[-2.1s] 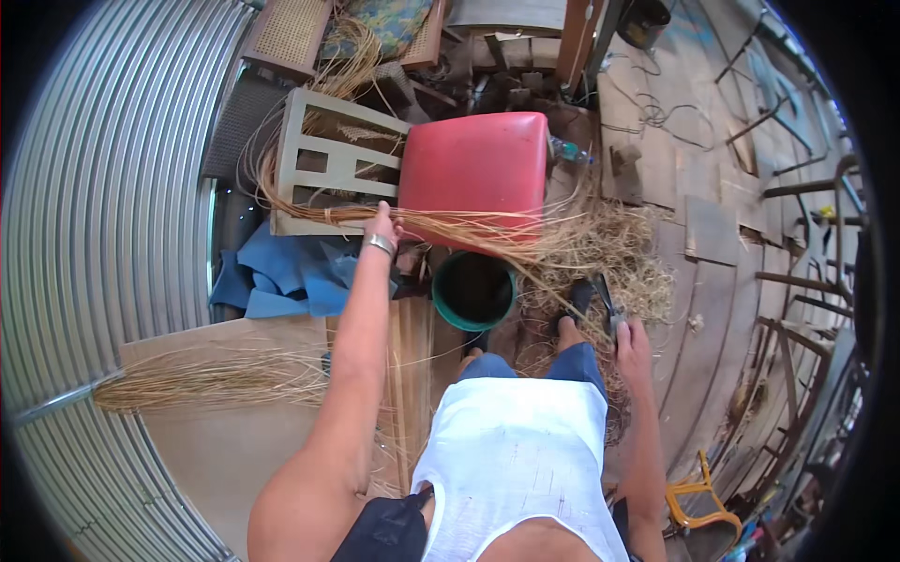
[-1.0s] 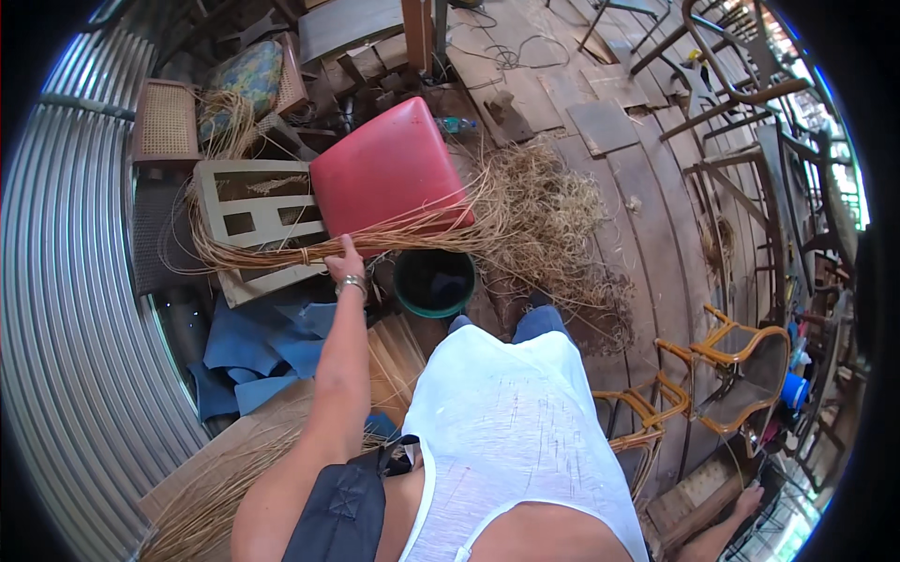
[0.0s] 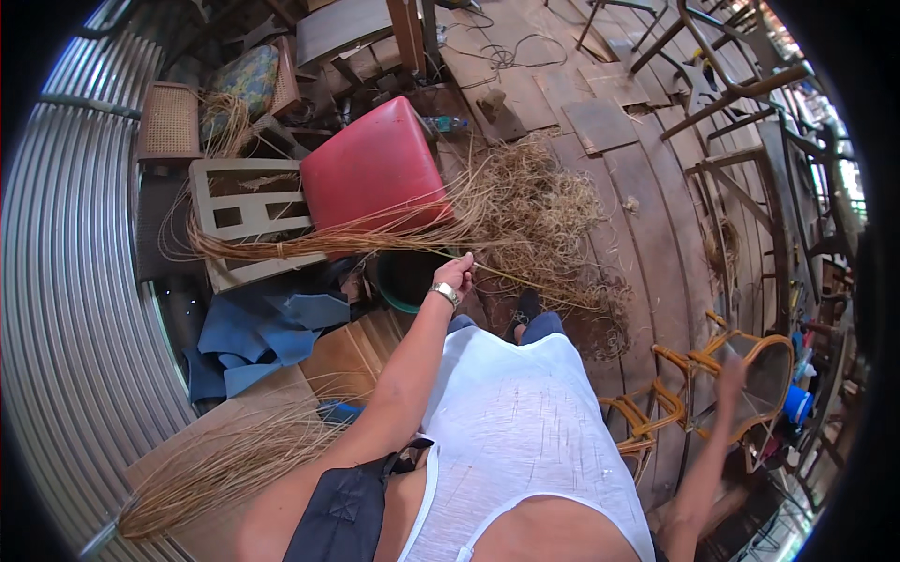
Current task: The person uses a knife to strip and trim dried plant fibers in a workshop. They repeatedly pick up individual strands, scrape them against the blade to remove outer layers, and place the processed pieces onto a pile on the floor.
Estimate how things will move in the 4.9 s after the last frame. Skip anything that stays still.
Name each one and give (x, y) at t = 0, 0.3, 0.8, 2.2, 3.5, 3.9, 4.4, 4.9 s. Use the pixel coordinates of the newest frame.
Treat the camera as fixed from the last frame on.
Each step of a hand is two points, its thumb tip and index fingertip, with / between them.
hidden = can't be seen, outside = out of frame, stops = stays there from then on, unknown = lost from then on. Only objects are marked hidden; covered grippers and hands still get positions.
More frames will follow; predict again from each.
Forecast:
dark-bladed knife: (642, 367) (479, 250) (485, 273) (661, 314) (719, 283) (622, 350) (556, 322) (557, 299)
long thin rattan strand: (520, 280) (466, 271) (442, 275) (565, 323) (495, 260) (521, 302) (543, 341) (531, 342)
left hand: (467, 253)/(467, 262) (458, 257)/(457, 267) (325, 235)/(333, 249) (498, 333)/(487, 338) (314, 341)/(311, 351) (497, 309)/(498, 310) (543, 315)/(540, 323) (493, 368)/(488, 377)
right hand: (726, 358)/(726, 357) (504, 259)/(508, 263) (508, 280)/(513, 285) (674, 322)/(668, 324) (722, 298)/(716, 304) (634, 354)/(634, 358) (568, 331)/(563, 334) (566, 305)/(560, 314)

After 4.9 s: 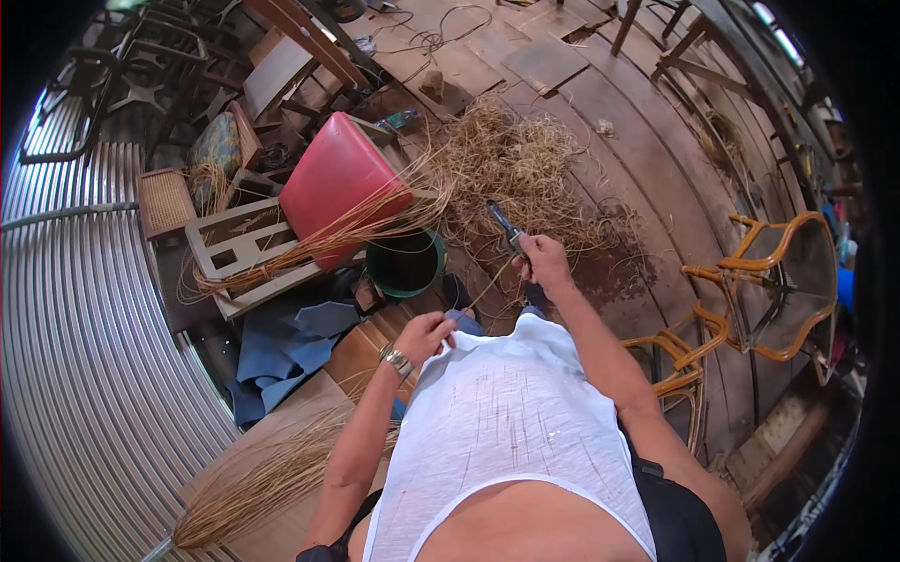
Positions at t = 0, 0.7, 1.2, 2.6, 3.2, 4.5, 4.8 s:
dark-bladed knife: (509, 233) (492, 258) (472, 267) (454, 284) (479, 240) (516, 246) (607, 193)
long thin rattan strand: (492, 284) (471, 274) (485, 288) (465, 302) (482, 276) (505, 277) (502, 284)
left hand: (456, 320)/(457, 330) (459, 305)/(463, 313) (477, 285)/(480, 296) (463, 311)/(459, 324) (446, 323)/(437, 314) (496, 295)/(486, 305) (366, 377)/(356, 379)
right hand: (520, 236)/(520, 248) (505, 257)/(512, 263) (490, 266)/(495, 270) (467, 273)/(480, 286) (490, 232)/(502, 245) (537, 239)/(540, 254) (615, 195)/(619, 209)

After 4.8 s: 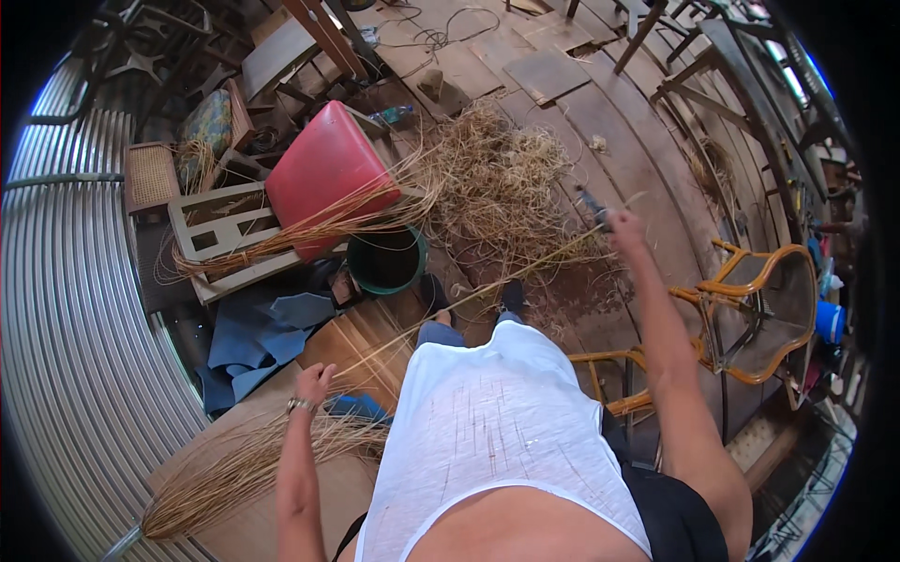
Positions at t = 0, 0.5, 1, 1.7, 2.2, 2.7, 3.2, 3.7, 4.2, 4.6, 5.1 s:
dark-bladed knife: (596, 209) (473, 273) (672, 212) (521, 248) (503, 260) (675, 250) (545, 268) (497, 280) (484, 275) (572, 224) (505, 259)
long thin rattan strand: (485, 289) (494, 264) (308, 342) (534, 259) (537, 257) (420, 284) (511, 270) (518, 263) (512, 270) (494, 295) (503, 289)
left hand: (342, 372)/(331, 373) (485, 285)/(479, 300) (292, 380)/(297, 392) (526, 279)/(522, 288) (518, 283)/(505, 294) (313, 337)/(311, 340) (492, 209)/(478, 194) (548, 165)/(543, 138) (500, 292)/(489, 307) (403, 361)/(404, 370) (469, 308)/(465, 304)
right hand: (604, 212)/(606, 226) (490, 268)/(496, 280) (677, 216)/(672, 228) (544, 260)/(544, 267) (528, 263)/(529, 277) (685, 252)/(682, 263) (566, 273)/(567, 271) (518, 286)/(522, 286) (500, 277)/(507, 290) (582, 222)/(584, 235) (518, 262)/(524, 279)

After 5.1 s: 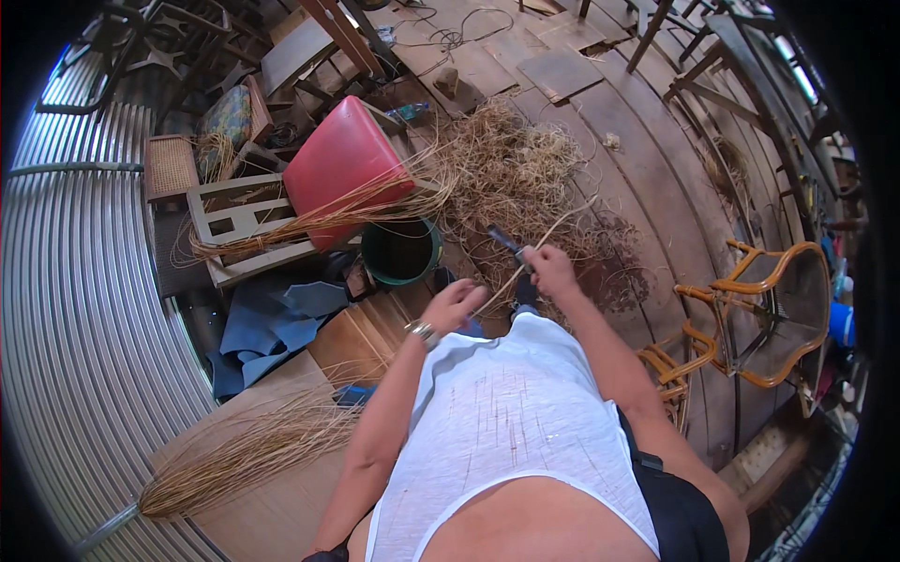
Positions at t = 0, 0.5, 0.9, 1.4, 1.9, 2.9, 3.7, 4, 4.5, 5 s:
dark-bladed knife: (513, 246) (660, 218) (518, 253) (655, 235) (602, 220) (588, 236) (588, 239) (583, 240) (524, 212) (717, 187)
long thin rattan strand: (512, 277) (517, 296) (524, 271) (532, 292) (435, 309) (493, 271) (495, 301) (496, 283) (523, 268) (559, 261)
left hand: (476, 294)/(473, 292) (343, 366)/(335, 371) (490, 284)/(486, 291) (374, 343)/(367, 352) (413, 345)/(408, 347) (427, 316)/(431, 318) (389, 343)/(389, 346) (379, 328)/(376, 325) (504, 289)/(515, 299) (414, 318)/(414, 325)
right hand: (526, 249)/(532, 267) (661, 218)/(660, 231) (531, 253)/(534, 268) (662, 238)/(661, 253) (618, 229)/(619, 235) (604, 242)/(602, 254) (603, 240)/(607, 244) (598, 239)/(605, 243) (539, 217)/(532, 228) (725, 198)/(718, 205)

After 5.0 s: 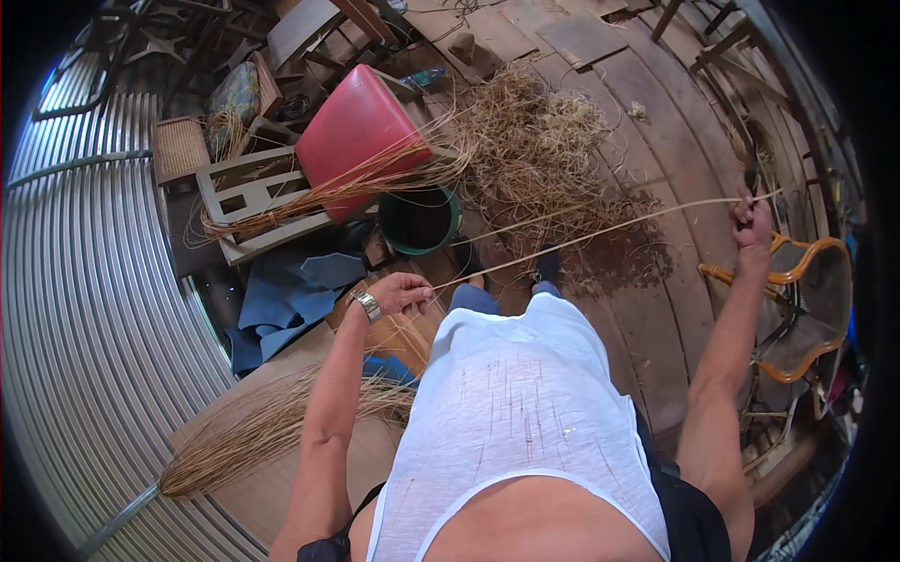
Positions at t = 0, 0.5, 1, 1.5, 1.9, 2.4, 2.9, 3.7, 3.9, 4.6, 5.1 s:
dark-bladed knife: (750, 171) (768, 226) (608, 284) (535, 237) (524, 241) (517, 243) (517, 254) (565, 230) (536, 235) (592, 232) (599, 226)
long thin rattan strand: (584, 237) (517, 273) (528, 230) (526, 264) (523, 269) (536, 251) (541, 251) (536, 268) (560, 232) (544, 283) (563, 249)
left hand: (431, 291)/(431, 299) (391, 297)/(389, 304) (473, 266)/(477, 272) (502, 287)/(503, 294) (509, 293)/(510, 289) (525, 275)/(526, 280) (526, 272)/(517, 283) (497, 270)/(494, 270) (537, 251)/(529, 263) (448, 262)/(439, 258) (510, 261)/(496, 277)
right hand: (757, 184)/(750, 191) (774, 226)/(767, 233) (624, 281)/(629, 281) (549, 234)/(549, 243) (540, 245)/(543, 250) (537, 250)/(541, 257) (531, 256)/(539, 271) (579, 230)/(582, 247) (550, 234)/(553, 251) (604, 235)/(602, 250) (609, 230)/(607, 242)

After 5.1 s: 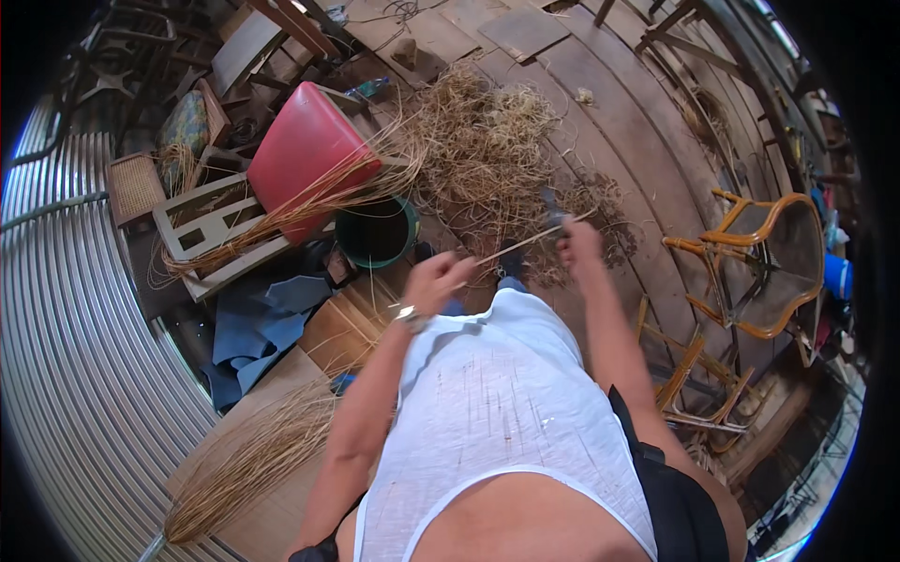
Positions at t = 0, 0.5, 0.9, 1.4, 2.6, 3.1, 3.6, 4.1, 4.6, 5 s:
dark-bladed knife: (557, 215) (552, 208) (546, 212) (707, 200) (416, 382) (494, 298) (477, 270) (435, 291) (479, 187) (453, 205)
long thin rattan strand: (523, 243) (516, 262) (516, 252) (262, 311) (392, 407) (399, 419) (429, 375) (429, 355) (416, 391) (359, 451)
left hand: (470, 263)/(458, 281) (405, 275)/(392, 270) (473, 283)/(467, 291) (292, 356)/(285, 356) (359, 432)/(362, 428) (328, 494)/(328, 495) (348, 433)/(336, 429) (404, 410)/(407, 412) (374, 516)/(374, 513) outside
right hand: (567, 217)/(566, 230) (564, 210)/(566, 225) (560, 217)/(560, 225) (718, 202)/(714, 212) (422, 370)/(435, 371) (498, 284)/(512, 289) (480, 257)/(492, 260) (439, 275)/(450, 274) (482, 172)/(491, 173) (453, 195)/(466, 201)

